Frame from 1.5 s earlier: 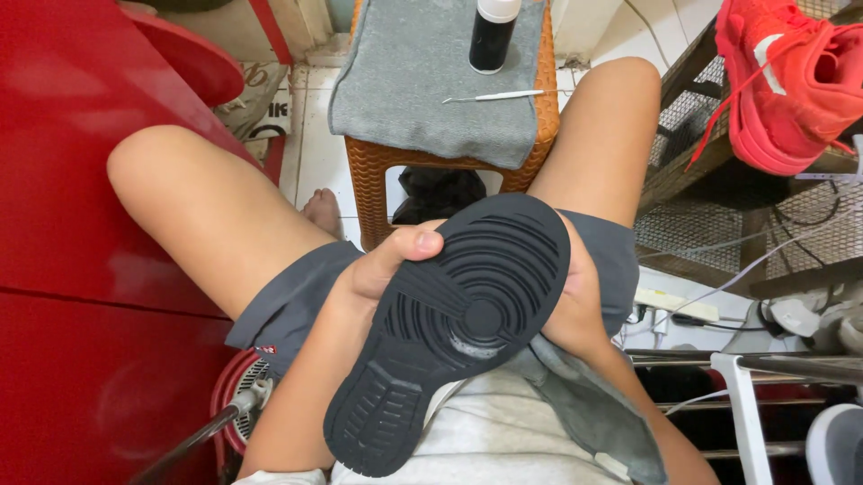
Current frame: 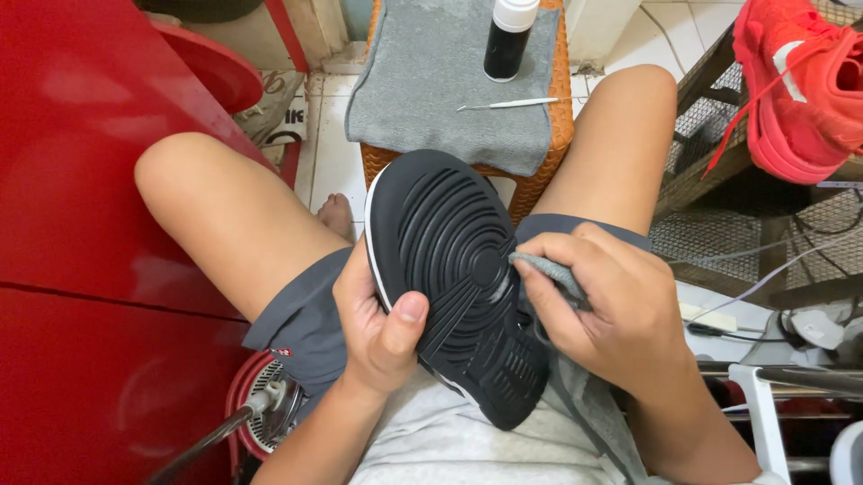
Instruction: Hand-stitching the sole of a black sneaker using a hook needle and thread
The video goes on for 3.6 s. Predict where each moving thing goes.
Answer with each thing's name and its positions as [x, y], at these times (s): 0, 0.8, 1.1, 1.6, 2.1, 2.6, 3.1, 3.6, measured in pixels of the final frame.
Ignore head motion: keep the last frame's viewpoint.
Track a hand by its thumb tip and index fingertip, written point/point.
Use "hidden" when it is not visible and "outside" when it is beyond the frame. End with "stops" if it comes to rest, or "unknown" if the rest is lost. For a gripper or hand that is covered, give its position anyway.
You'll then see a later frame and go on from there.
grey cleaning cloth: [569, 353] [564, 349] [555, 354] [557, 355] [553, 360] [561, 360] [564, 350] [572, 355]
left hand: [413, 295]/[419, 235] [420, 282]/[421, 219] [419, 272]/[424, 223] [427, 275]/[432, 229] [432, 275]/[437, 226] [431, 278]/[435, 228] [431, 278]/[431, 234] [433, 277]/[435, 237]
right hand: [523, 267]/[523, 258] [515, 278]/[516, 271] [495, 286]/[500, 282] [503, 289]/[505, 284] [492, 300]/[496, 289] [506, 300]/[506, 291] [524, 259]/[527, 255] [528, 268]/[529, 265]

